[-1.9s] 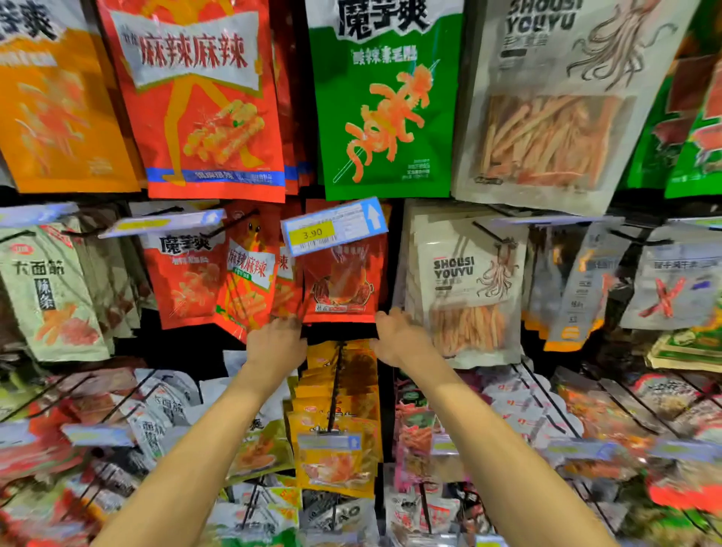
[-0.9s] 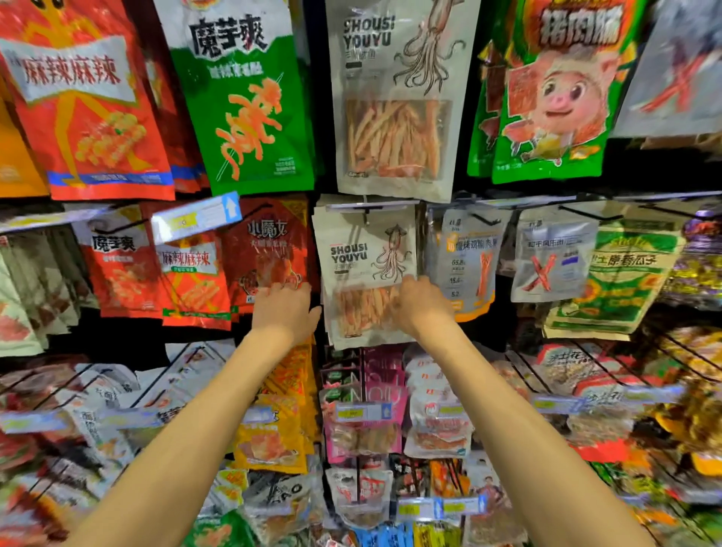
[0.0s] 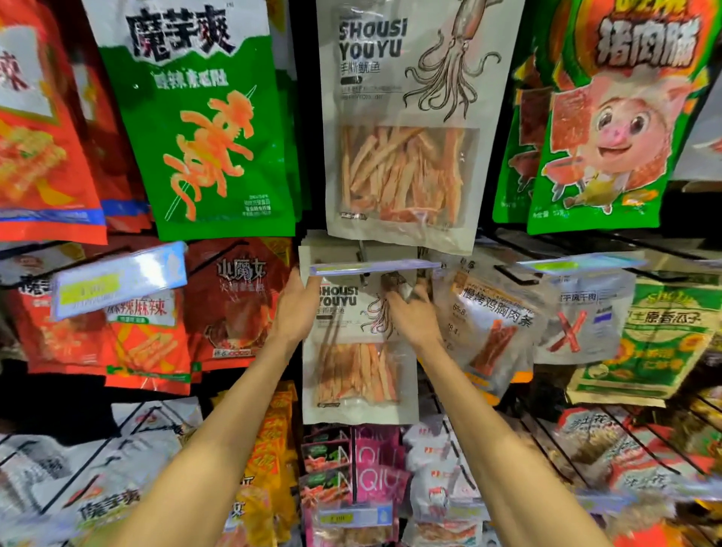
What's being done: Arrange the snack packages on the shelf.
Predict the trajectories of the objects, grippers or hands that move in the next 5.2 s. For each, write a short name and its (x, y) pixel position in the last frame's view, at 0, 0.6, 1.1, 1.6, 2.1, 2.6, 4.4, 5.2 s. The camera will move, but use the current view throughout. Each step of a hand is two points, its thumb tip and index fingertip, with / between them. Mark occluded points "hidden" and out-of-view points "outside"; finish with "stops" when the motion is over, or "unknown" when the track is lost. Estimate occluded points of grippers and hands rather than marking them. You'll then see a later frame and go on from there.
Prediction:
grey and orange chicken strip packets: (491, 327) (491, 327) (491, 327) (491, 327) (491, 327) (491, 327) (480, 315) (485, 318)
left hand: (318, 267)/(311, 264) (317, 325)/(303, 325) (316, 330)/(308, 324) (329, 369)/(321, 358) (352, 458)/(324, 416) (429, 425)/(406, 395) (451, 320)/(411, 303) (454, 336)/(435, 332)
right hand: (389, 293)/(391, 303) (376, 342)/(393, 327) (373, 343)/(396, 338) (383, 370)/(408, 367) (447, 466)/(459, 428) (537, 442)/(542, 404) (482, 309)/(512, 336) (494, 327)/(502, 312)

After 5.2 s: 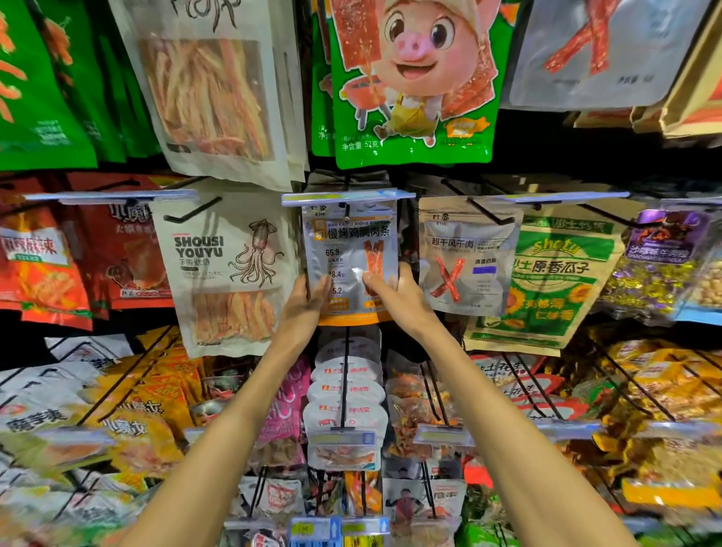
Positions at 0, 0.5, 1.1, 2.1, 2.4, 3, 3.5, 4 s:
silver beef jerky packets: (466, 256) (466, 256) (466, 256) (445, 253) (442, 253) (442, 253) (445, 238) (445, 238)
left hand: (329, 280)/(322, 277) (332, 351)/(312, 330) (426, 336)/(401, 309) (427, 237)/(420, 256) (430, 245)/(419, 264) (433, 266)/(413, 262) (426, 301)/(410, 288) (477, 340)/(455, 308)
right hand: (364, 272)/(394, 259) (411, 337)/(418, 300) (509, 339)/(514, 313) (472, 244)/(482, 270) (468, 250)/(467, 274) (465, 269)/(485, 290) (487, 300)/(499, 301) (569, 339)/(567, 311)

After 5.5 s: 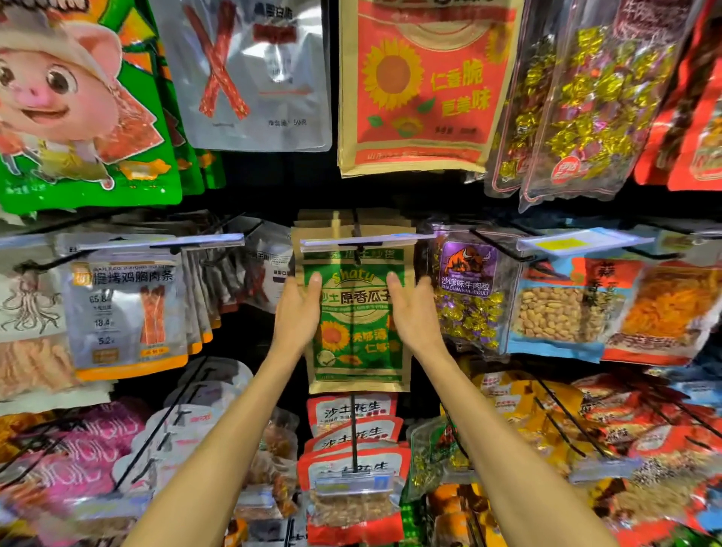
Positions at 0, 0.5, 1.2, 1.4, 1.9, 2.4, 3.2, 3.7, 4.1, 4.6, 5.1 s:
purple beef candy packets: (468, 291) (468, 291) (468, 291) (468, 291) (468, 291) (469, 290) (449, 291) (446, 287) (442, 289) (451, 284) (441, 280)
left hand: (318, 275)/(306, 279) (318, 305)/(310, 301) (325, 327)/(307, 324) (325, 342)/(294, 338) (418, 384)/(389, 361) (470, 319)/(440, 296) (433, 263)/(428, 270) (440, 279)/(410, 294) (442, 292)/(408, 296) (475, 350)/(447, 342) (535, 401)/(497, 371)
right hand: (389, 268)/(413, 272) (387, 305)/(394, 300) (390, 338)/(404, 330) (411, 353)/(425, 336) (502, 385)/(505, 355) (521, 339)/(531, 307) (496, 264)/(493, 268) (481, 296)/(485, 299) (480, 295)/(484, 310) (509, 355)/(540, 366) (607, 408)/(607, 400)

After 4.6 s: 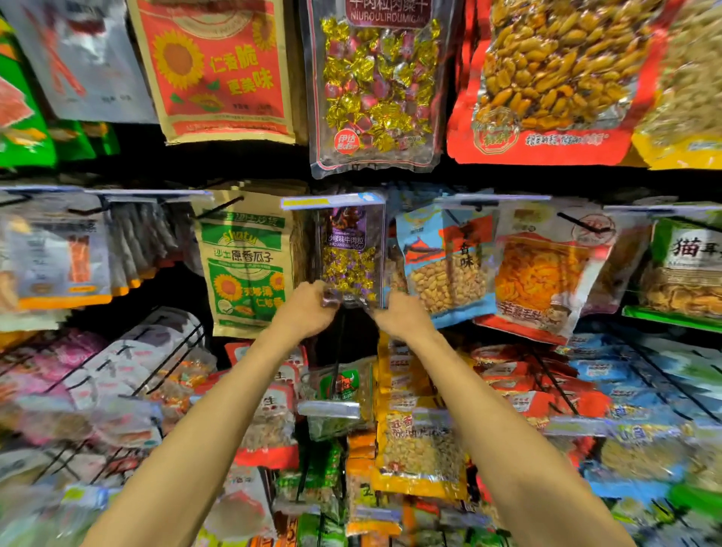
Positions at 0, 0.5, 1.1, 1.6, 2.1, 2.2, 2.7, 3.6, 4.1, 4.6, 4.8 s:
blue garlic peanut packets: (447, 263) (447, 263) (443, 265) (428, 266) (430, 261) stops
left hand: (339, 305)/(326, 299) (365, 347)/(345, 322) (412, 265)/(384, 240) (407, 214)/(397, 230) (402, 225)/(386, 243) (400, 236)/(383, 250) (409, 259)/(391, 269) (417, 339)/(392, 313) (498, 343)/(470, 315) (520, 245)/(477, 232) (515, 231)/(494, 249)
right hand: (373, 312)/(392, 322) (422, 357)/(433, 352) (483, 288)/(493, 263) (469, 242)/(474, 262) (468, 235)/(469, 260) (458, 236)/(465, 266) (448, 264)/(460, 275) (479, 344)/(479, 317) (574, 345)/(569, 314) (594, 269)/(604, 263) (586, 252)/(597, 261)

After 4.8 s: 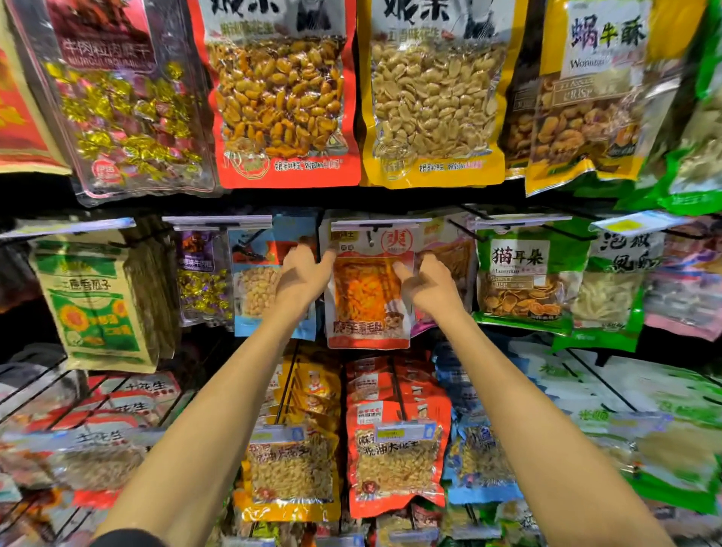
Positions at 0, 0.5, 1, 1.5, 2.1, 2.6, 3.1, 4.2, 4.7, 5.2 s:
left hand: (330, 247)/(315, 265) (318, 242)/(323, 268) (338, 276)/(314, 284) (341, 289)/(318, 294) (340, 325)/(321, 315) (391, 329)/(374, 314) (429, 279)/(397, 271) unknown
right hand: (397, 264)/(415, 272) (410, 255)/(415, 274) (393, 294)/(407, 297) (388, 313)/(401, 309) (400, 326)/(418, 315) (453, 337)/(469, 322) (469, 293)/(482, 277) unknown

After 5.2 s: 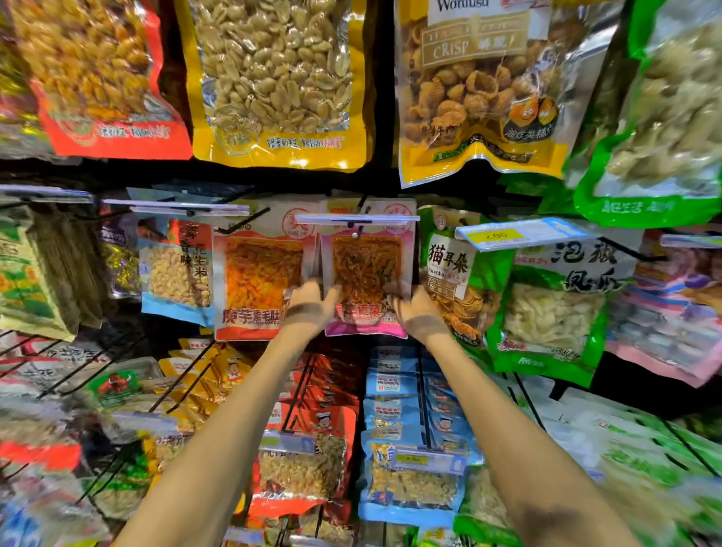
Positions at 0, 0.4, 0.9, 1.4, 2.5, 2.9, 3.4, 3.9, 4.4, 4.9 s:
left hand: (339, 286)/(325, 293) (320, 331)/(315, 302) (367, 356)/(353, 324) (410, 306)/(399, 295) (431, 275)/(412, 256) (431, 278)/(403, 268) (430, 282)/(401, 264) (420, 292)/(392, 282) (405, 326)/(391, 293) (474, 340)/(464, 308)
right hand: (391, 299)/(393, 293) (402, 341)/(418, 327) (459, 363)/(475, 338) (477, 312)/(490, 301) (465, 306)/(434, 308) (463, 294)/(480, 294) (466, 288)/(476, 298) (462, 296)/(478, 305) (482, 333)/(499, 314) (566, 361)/(588, 329)

